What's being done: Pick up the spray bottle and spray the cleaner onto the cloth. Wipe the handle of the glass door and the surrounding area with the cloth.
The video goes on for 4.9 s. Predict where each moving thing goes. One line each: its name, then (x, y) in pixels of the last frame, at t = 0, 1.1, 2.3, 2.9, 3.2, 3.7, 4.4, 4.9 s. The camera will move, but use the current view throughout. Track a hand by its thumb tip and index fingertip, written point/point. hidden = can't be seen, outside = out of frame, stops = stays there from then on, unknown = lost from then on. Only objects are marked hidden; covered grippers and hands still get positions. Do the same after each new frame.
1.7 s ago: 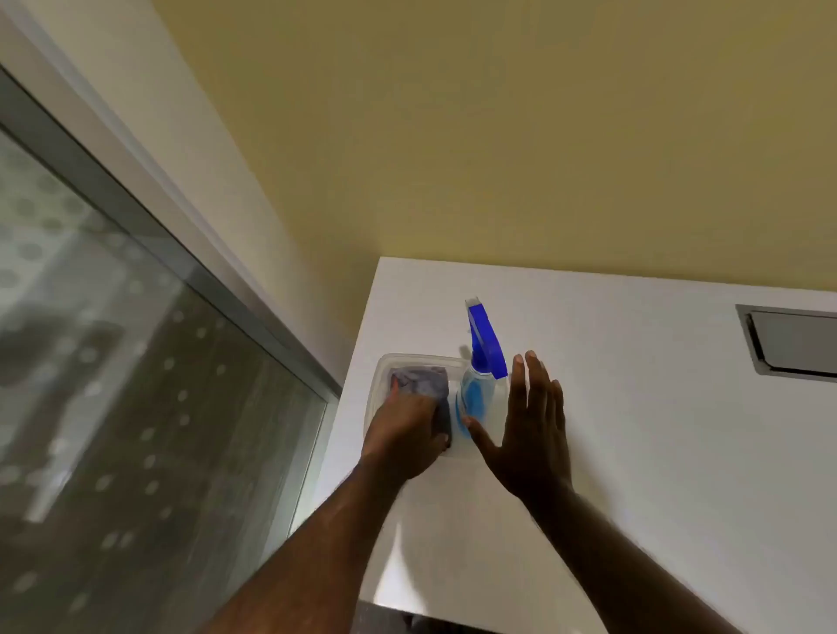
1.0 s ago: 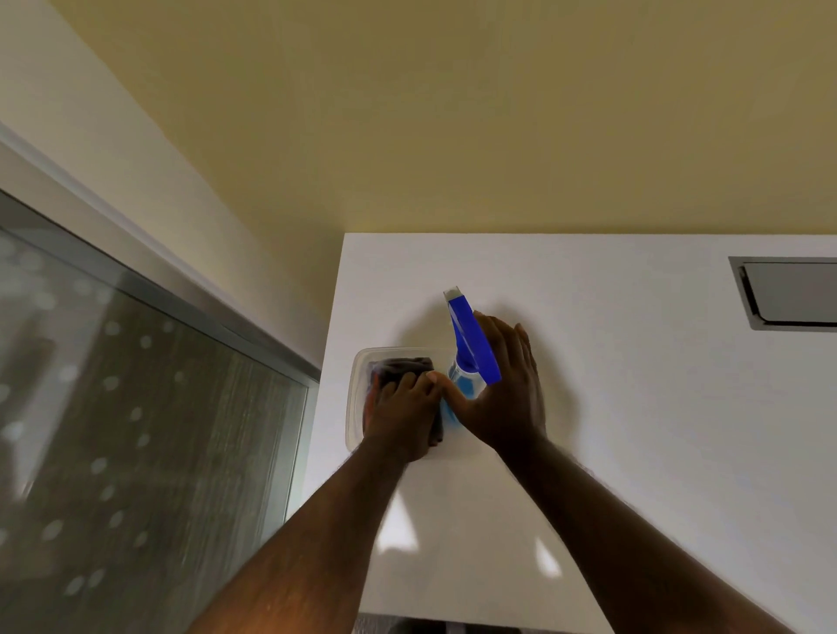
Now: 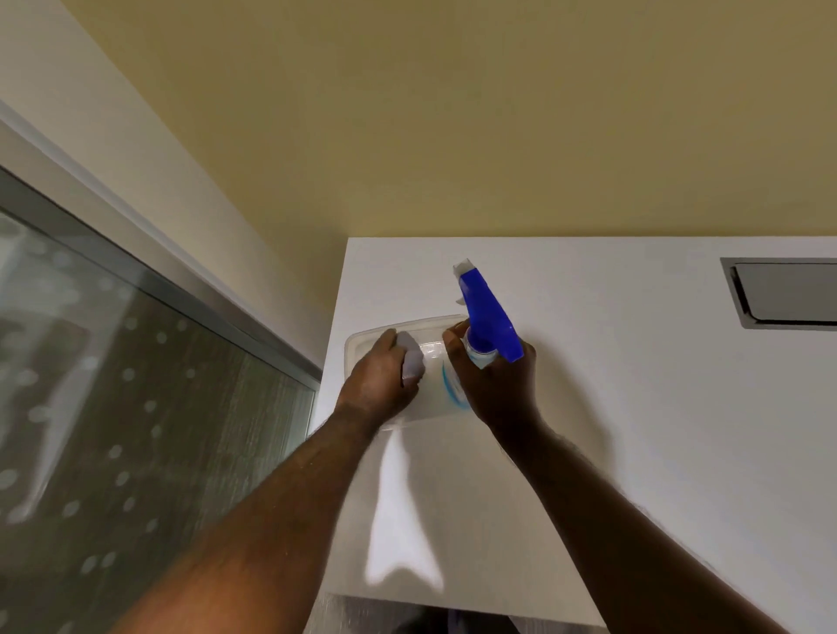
spray bottle with blue trigger head: (479, 348) (462, 407) (481, 434) (490, 418) (488, 352) (465, 353) (472, 355) (473, 385)
grey cloth with orange trim: (407, 359) (376, 312) (410, 263) (413, 271) (379, 298) (326, 373) (326, 413) (299, 592)
left hand: (411, 365)/(413, 362) (356, 298)/(388, 276) (370, 260)/(357, 275) (379, 262)/(383, 276) (338, 289)/(362, 273) (287, 373)/(311, 350) (284, 423)/(309, 393) (240, 631)/(281, 568)
right hand: (453, 332)/(470, 321) (400, 360)/(415, 354) (405, 337)/(433, 359) (423, 329)/(446, 326) (451, 267)/(466, 276) (435, 307)/(450, 321) (449, 362)/(490, 325) (367, 583)/(328, 569)

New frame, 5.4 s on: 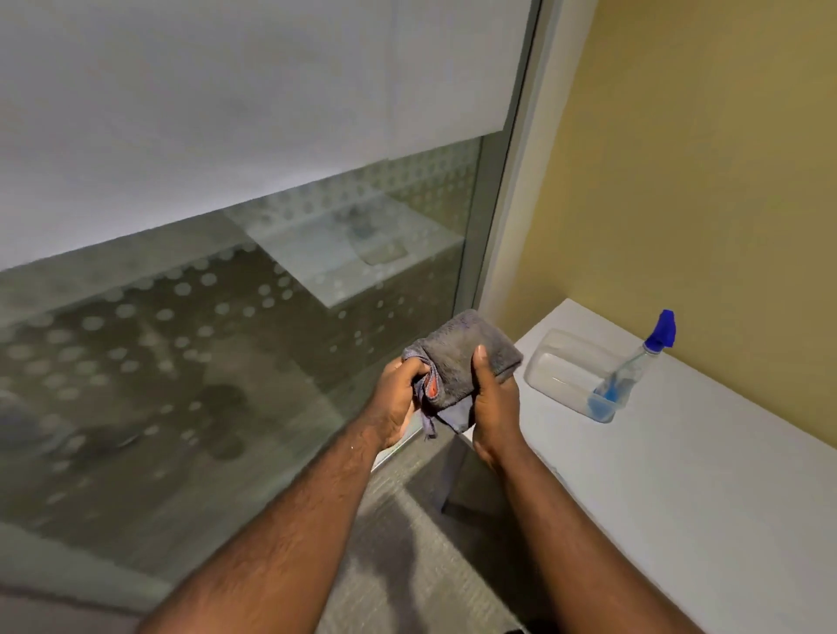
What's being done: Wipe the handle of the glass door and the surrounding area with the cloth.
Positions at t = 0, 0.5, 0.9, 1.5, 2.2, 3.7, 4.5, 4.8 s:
grey cloth with orange trim: (458, 365) (285, 525) outside outside outside outside outside outside
left hand: (423, 373)/(436, 365) (264, 546)/(271, 570) outside unknown
right hand: (471, 349)/(467, 346) (275, 524)/(253, 512) outside unknown

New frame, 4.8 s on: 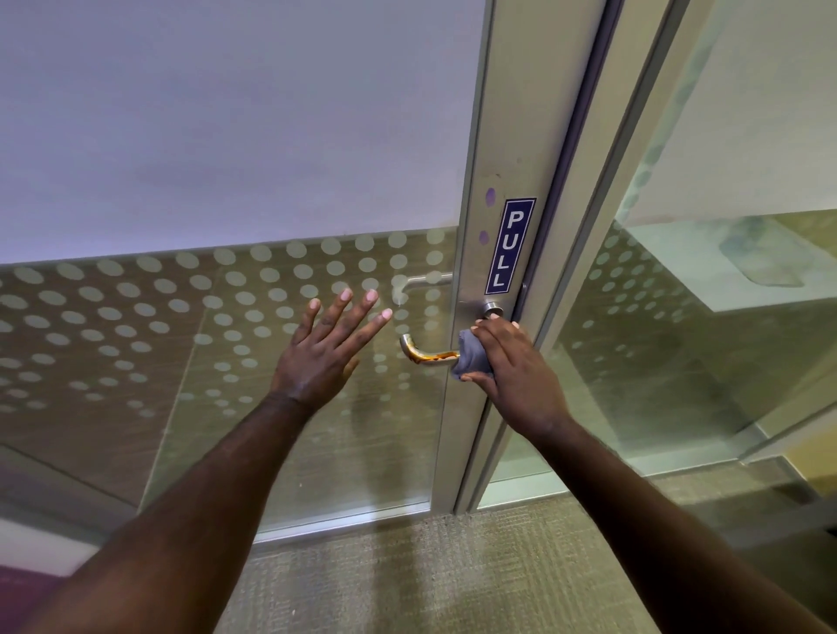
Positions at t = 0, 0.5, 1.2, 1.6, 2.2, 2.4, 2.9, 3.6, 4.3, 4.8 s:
grey cloth with orange trim: (473, 356) (489, 374) (464, 374) (460, 378) (469, 365) (460, 369) (461, 371) (430, 382) (461, 367) (451, 369)
right hand: (463, 378)/(478, 326) (426, 380)/(446, 336) (393, 339)/(414, 347) (395, 346)/(422, 337) (421, 377)/(434, 339) (405, 356)/(423, 349) (418, 371)/(415, 322) (393, 339)/(407, 357) (446, 375)/(451, 337) (393, 338)/(417, 340)

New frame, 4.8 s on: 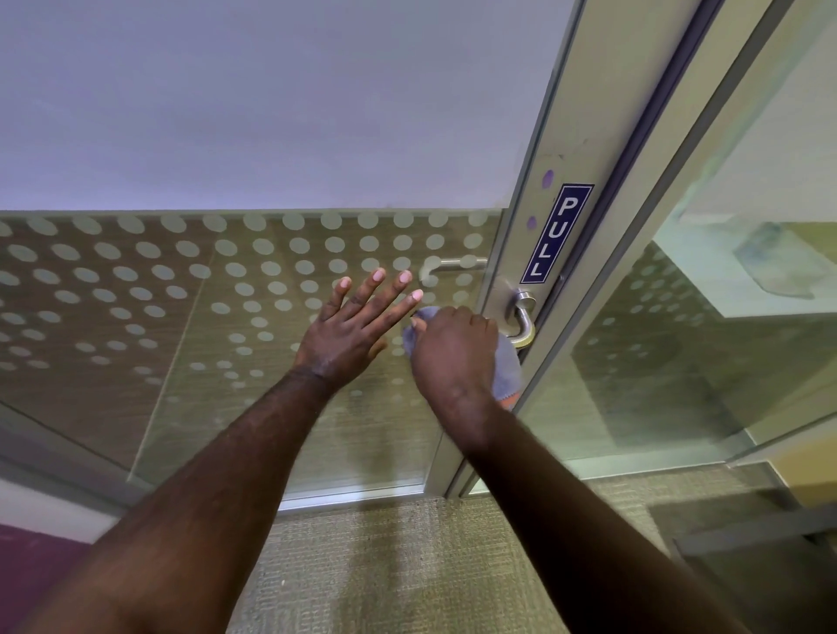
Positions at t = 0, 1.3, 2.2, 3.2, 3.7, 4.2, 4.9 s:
grey cloth with orange trim: (481, 358) (522, 359) (491, 362) (506, 359) (492, 367) (485, 360) (527, 353)
right hand: (423, 322)/(446, 326) (517, 360)/(516, 314) (450, 367)/(452, 321) (471, 365)/(488, 321) (416, 329)/(451, 324) (425, 349)/(453, 331) (504, 361)/(504, 323)

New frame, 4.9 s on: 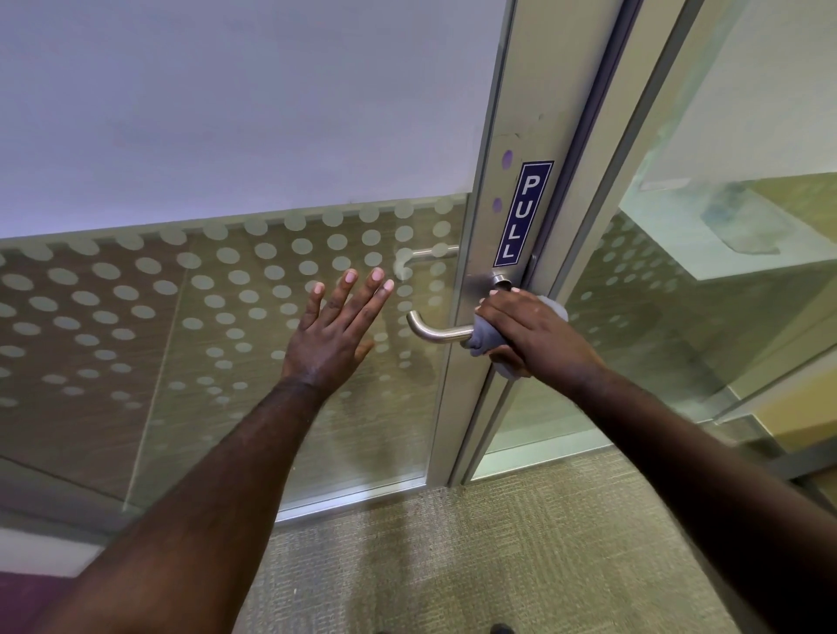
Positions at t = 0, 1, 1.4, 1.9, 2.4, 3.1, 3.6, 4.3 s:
grey cloth with orange trim: (507, 335) (556, 389) (524, 253) (486, 199) (477, 232) (492, 272) (517, 243) (507, 268)
right hand: (485, 345)/(482, 308) (560, 365)/(558, 334) (548, 248)/(588, 204) (483, 188)/(520, 142) (477, 239)/(507, 192) (487, 272)/(499, 234) (496, 246)/(489, 201) (489, 264)/(500, 221)

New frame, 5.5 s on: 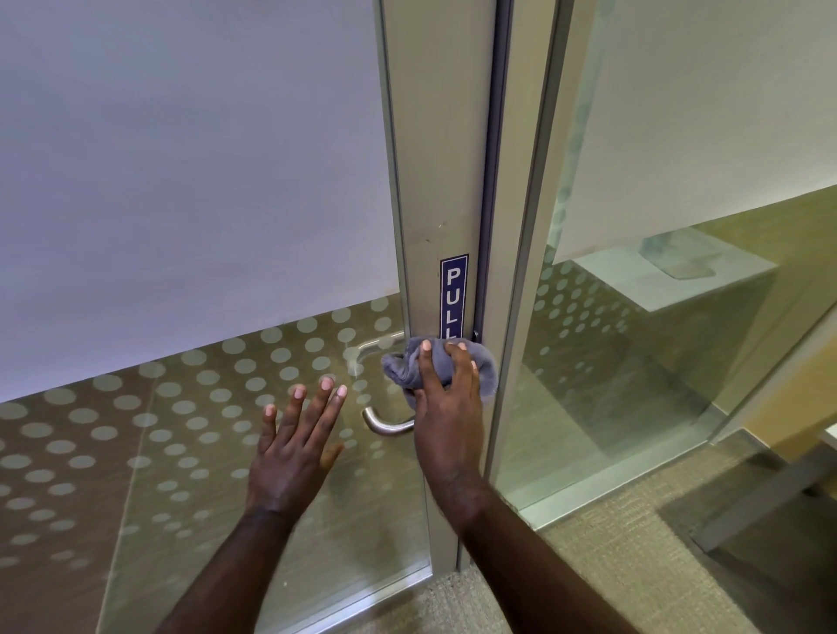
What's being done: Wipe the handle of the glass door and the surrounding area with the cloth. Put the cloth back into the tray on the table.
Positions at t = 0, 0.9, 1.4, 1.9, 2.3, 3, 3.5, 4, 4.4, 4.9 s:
grey cloth with orange trim: (439, 370) (428, 325) (430, 370) (404, 399) (430, 486) (450, 583) outside outside outside outside
left hand: (342, 437)/(331, 382) (343, 438)/(333, 384) (339, 447)/(334, 384) (348, 438)/(336, 388) (338, 444)/(333, 384) (407, 587)/(387, 509) outside/(498, 595) outside outside outside
right hand: (418, 394)/(431, 345) (427, 323)/(420, 290) (413, 382)/(410, 343) (394, 417)/(378, 382) (438, 495)/(436, 453) (462, 582)/(453, 523) outside/(503, 593) outside outside outside

